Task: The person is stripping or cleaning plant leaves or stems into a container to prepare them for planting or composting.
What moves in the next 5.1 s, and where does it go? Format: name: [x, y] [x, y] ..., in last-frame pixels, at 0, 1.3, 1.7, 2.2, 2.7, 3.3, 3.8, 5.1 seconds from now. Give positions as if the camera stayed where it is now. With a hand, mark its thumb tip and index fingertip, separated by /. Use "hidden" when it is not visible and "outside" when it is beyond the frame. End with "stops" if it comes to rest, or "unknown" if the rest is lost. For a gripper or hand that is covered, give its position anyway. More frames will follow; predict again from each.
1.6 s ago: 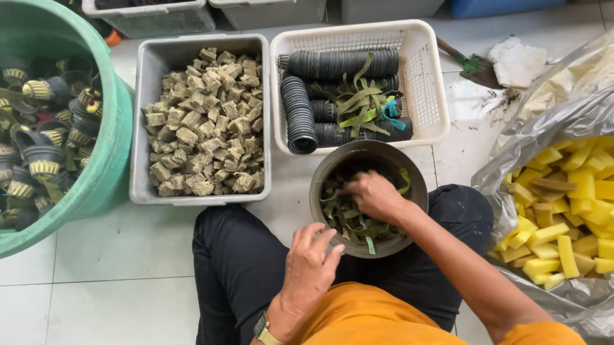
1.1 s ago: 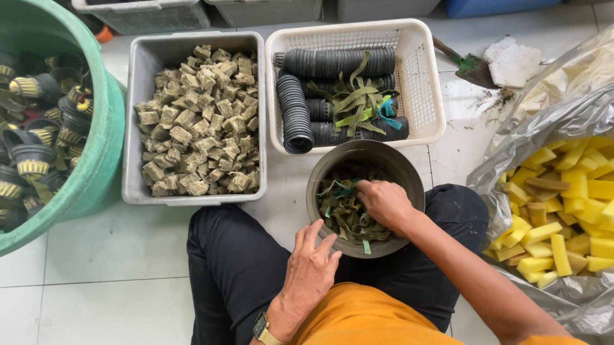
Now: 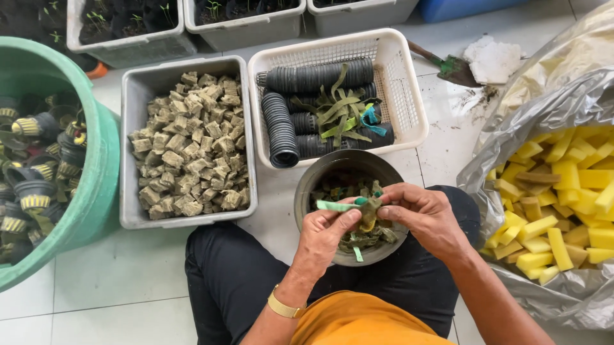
olive-green fabric strip: [369, 211] [383, 201] [370, 198] [395, 183] [388, 194] [387, 216] [365, 207] [377, 187]
mint-green fabric strip: [338, 205] [373, 213] stops
left hand: [354, 215]/[359, 201] [370, 225]/[364, 189] [360, 193]/[364, 191] [379, 192]/[398, 192] [384, 190]/[385, 188] [392, 194]/[392, 197] [359, 175]/[362, 191] [366, 184]/[369, 186]
right hand: [387, 209]/[381, 198] [389, 199]/[386, 205] [390, 205]/[383, 198] [413, 176]/[400, 169] [405, 175]/[402, 161] [404, 199]/[407, 191] [376, 244]/[377, 240] [397, 201]/[400, 190]

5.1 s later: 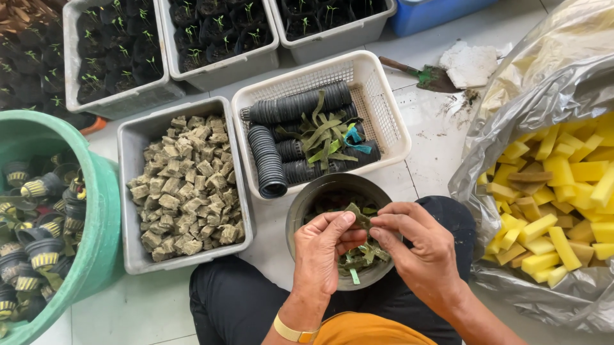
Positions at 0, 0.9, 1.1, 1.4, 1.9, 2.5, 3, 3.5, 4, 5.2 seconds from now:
olive-green fabric strip: [358, 217] [366, 222] [368, 223] [369, 213] [373, 228] [348, 217] [356, 216] [368, 226] [370, 257] [359, 202]
left hand: [348, 215]/[351, 215] [354, 220]/[355, 213] [357, 220]/[356, 216] [358, 220]/[355, 216] [365, 225]/[363, 219] [335, 219]/[339, 206] [351, 221]/[347, 203] [368, 233]/[363, 217] [361, 243]/[363, 232] [349, 206]/[354, 203]
right hand: [376, 230]/[378, 218] [377, 230]/[377, 220] [378, 230]/[376, 219] [377, 233]/[381, 224] [386, 232]/[384, 227] [399, 225]/[400, 223] [367, 231]/[366, 220] [379, 224]/[376, 219] [424, 188]/[421, 188] [371, 222]/[375, 212]

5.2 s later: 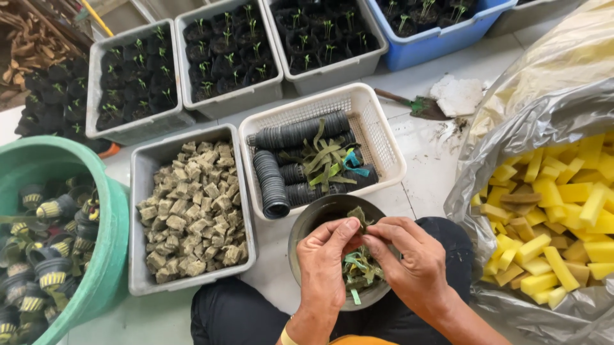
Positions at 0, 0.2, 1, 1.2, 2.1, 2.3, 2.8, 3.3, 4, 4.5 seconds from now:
olive-green fabric strip: [359, 218] [358, 217] [347, 212] [348, 215] [355, 216] [357, 220] [349, 217] [335, 215] [335, 209] [324, 214]
left hand: [350, 223]/[354, 221] [350, 222]/[354, 220] [325, 211]/[331, 208] [328, 214]/[334, 211] [348, 222]/[347, 215] [355, 230]/[355, 222] [343, 224]/[347, 214] [329, 218]/[330, 210] [339, 215]/[337, 208] [321, 216]/[316, 211]
right hand: [370, 237]/[374, 227] [372, 230]/[377, 225] [403, 215]/[395, 216] [389, 231]/[392, 226] [380, 234]/[381, 224] [377, 224]/[376, 218] [372, 228]/[374, 222] [377, 224]/[377, 217] [364, 223]/[367, 213] [382, 218]/[381, 211]

